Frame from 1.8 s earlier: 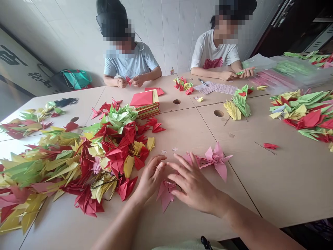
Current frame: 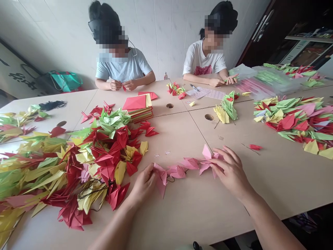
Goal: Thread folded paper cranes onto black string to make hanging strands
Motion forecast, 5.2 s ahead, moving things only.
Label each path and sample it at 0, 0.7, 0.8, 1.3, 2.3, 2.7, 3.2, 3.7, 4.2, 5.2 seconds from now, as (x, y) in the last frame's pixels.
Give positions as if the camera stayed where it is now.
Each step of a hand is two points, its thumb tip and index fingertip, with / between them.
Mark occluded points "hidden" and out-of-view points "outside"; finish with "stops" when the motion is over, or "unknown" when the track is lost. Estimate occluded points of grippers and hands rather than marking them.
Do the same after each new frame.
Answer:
strand of pink paper cranes on black string: (189, 165) (188, 168) (189, 168) (183, 168) (192, 165) (193, 164) (192, 164) (192, 164) (190, 164) (172, 171)
left hand: (157, 171)/(161, 175) (157, 172)/(159, 179) (157, 172)/(159, 179) (158, 172)/(159, 178) (160, 171)/(167, 178) (162, 171)/(166, 185) (162, 171)/(167, 183) (161, 171)/(167, 183) (159, 168)/(162, 164) (175, 149)/(172, 140)
right hand: (211, 163)/(208, 162) (194, 163)/(193, 161) (189, 168)/(188, 161) (182, 169)/(180, 166) (174, 208)/(170, 187) (177, 191)/(175, 183) (186, 181)/(181, 174) (198, 173)/(197, 164) (213, 162)/(214, 151) (177, 142)/(174, 142)

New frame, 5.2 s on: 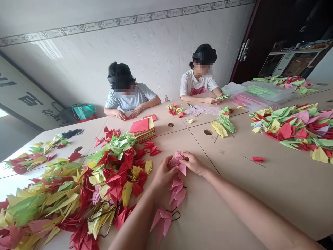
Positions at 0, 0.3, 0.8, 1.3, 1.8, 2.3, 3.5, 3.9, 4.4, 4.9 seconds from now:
strand of pink paper cranes on black string: (177, 189) (176, 185) (177, 169) (176, 176) (174, 179) (174, 180) (176, 175) stops
left hand: (178, 166)/(174, 158) (176, 164)/(174, 158) (173, 161)/(172, 157) (174, 161)/(173, 157) (175, 164)/(175, 156) (175, 162)/(171, 155) (172, 160)/(171, 158) (169, 159)/(168, 157) (169, 159)/(167, 156) (171, 160)/(167, 154)
right hand: (178, 159)/(176, 159) (179, 156)/(177, 155) (180, 154)/(177, 150) (179, 164)/(174, 162) (177, 162)/(174, 163) (177, 162)/(176, 150) (181, 153)/(181, 154) (181, 153)/(180, 155) (179, 157)/(176, 155) (178, 159)/(176, 154)

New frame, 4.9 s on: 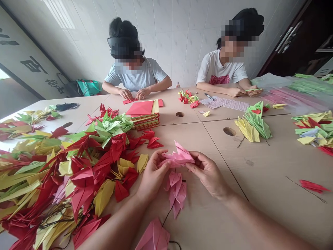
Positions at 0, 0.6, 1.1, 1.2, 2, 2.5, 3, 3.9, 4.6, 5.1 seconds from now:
strand of pink paper cranes on black string: (176, 185) (176, 188) (176, 188) (176, 188) (177, 187) (177, 187) (177, 185) (178, 174) stops
left hand: (174, 161)/(169, 151) (173, 159)/(174, 158) (173, 159)/(173, 161) (174, 160)/(174, 161) (171, 159)/(166, 150) (172, 158)/(168, 152) (172, 160)/(171, 156) (180, 167)/(176, 157) (179, 165)/(174, 157) (180, 167)/(177, 160)
right hand: (186, 162)/(182, 154) (185, 165)/(182, 158) (188, 163)/(185, 157) (186, 166)/(183, 155) (191, 156)/(188, 156) (182, 172)/(174, 161) (184, 166)/(180, 153) (196, 153)/(191, 149) (195, 159)/(192, 156) (186, 163)/(183, 158)

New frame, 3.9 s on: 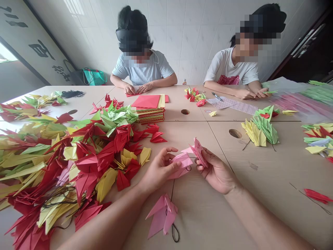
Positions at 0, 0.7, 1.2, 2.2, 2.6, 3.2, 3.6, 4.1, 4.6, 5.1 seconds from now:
strand of pink paper cranes on black string: (181, 170) (182, 168) (182, 169) (183, 168) (185, 165) (183, 170) (195, 158) (192, 158) (182, 167) (193, 154)
left hand: (183, 163)/(179, 152) (183, 161)/(177, 153) (184, 163)/(181, 156) (178, 163)/(177, 150) (169, 169)/(181, 155) (174, 167)/(177, 149) (187, 171)/(187, 159) (181, 163)/(184, 163) (181, 167)/(175, 159) (174, 152)/(173, 157)
right hand: (201, 150)/(196, 147) (200, 156)/(197, 153) (191, 159)/(186, 155) (203, 151)/(198, 146) (198, 151)/(194, 150) (191, 159)/(187, 159) (203, 148)/(200, 148) (204, 149)/(199, 146) (190, 164)/(184, 161) (197, 152)/(194, 150)

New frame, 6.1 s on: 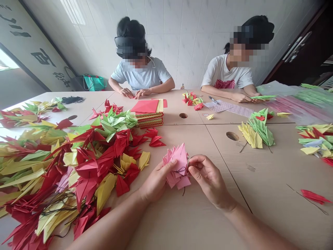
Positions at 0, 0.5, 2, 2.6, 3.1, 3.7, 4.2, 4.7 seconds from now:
strand of pink paper cranes on black string: (177, 167) (179, 168) (179, 167) (181, 166) (180, 177) (176, 190) (173, 193) (174, 193)
left hand: (177, 159)/(182, 161) (189, 177)/(183, 169) (185, 176)/(183, 169) (182, 172)/(183, 157) (169, 157)/(182, 166) (171, 162)/(193, 167) (179, 168)/(190, 173) (185, 167)/(189, 166)
right hand: (189, 168)/(189, 164) (189, 162)/(189, 165) (186, 164)/(190, 158) (192, 159)/(190, 160) (191, 161)/(187, 162) (190, 161)/(188, 159) (189, 163)/(188, 163) (186, 165)/(191, 161)

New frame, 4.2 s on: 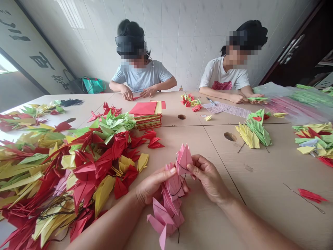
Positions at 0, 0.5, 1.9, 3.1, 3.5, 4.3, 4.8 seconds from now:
strand of pink paper cranes on black string: (172, 194) (172, 194) (174, 213) (172, 203) (171, 196) (176, 196) (179, 197)
left hand: (177, 169)/(188, 174) (183, 168)/(187, 167) (185, 185)/(179, 191) (183, 176)/(183, 180) (180, 173)/(180, 175) (185, 177)/(180, 160) (189, 180)/(183, 169)
right hand: (187, 164)/(186, 164) (184, 166)/(189, 162) (193, 158)/(194, 164) (208, 148)/(209, 151) (197, 156)/(191, 156) (194, 155)/(192, 158) (199, 159)/(195, 156)

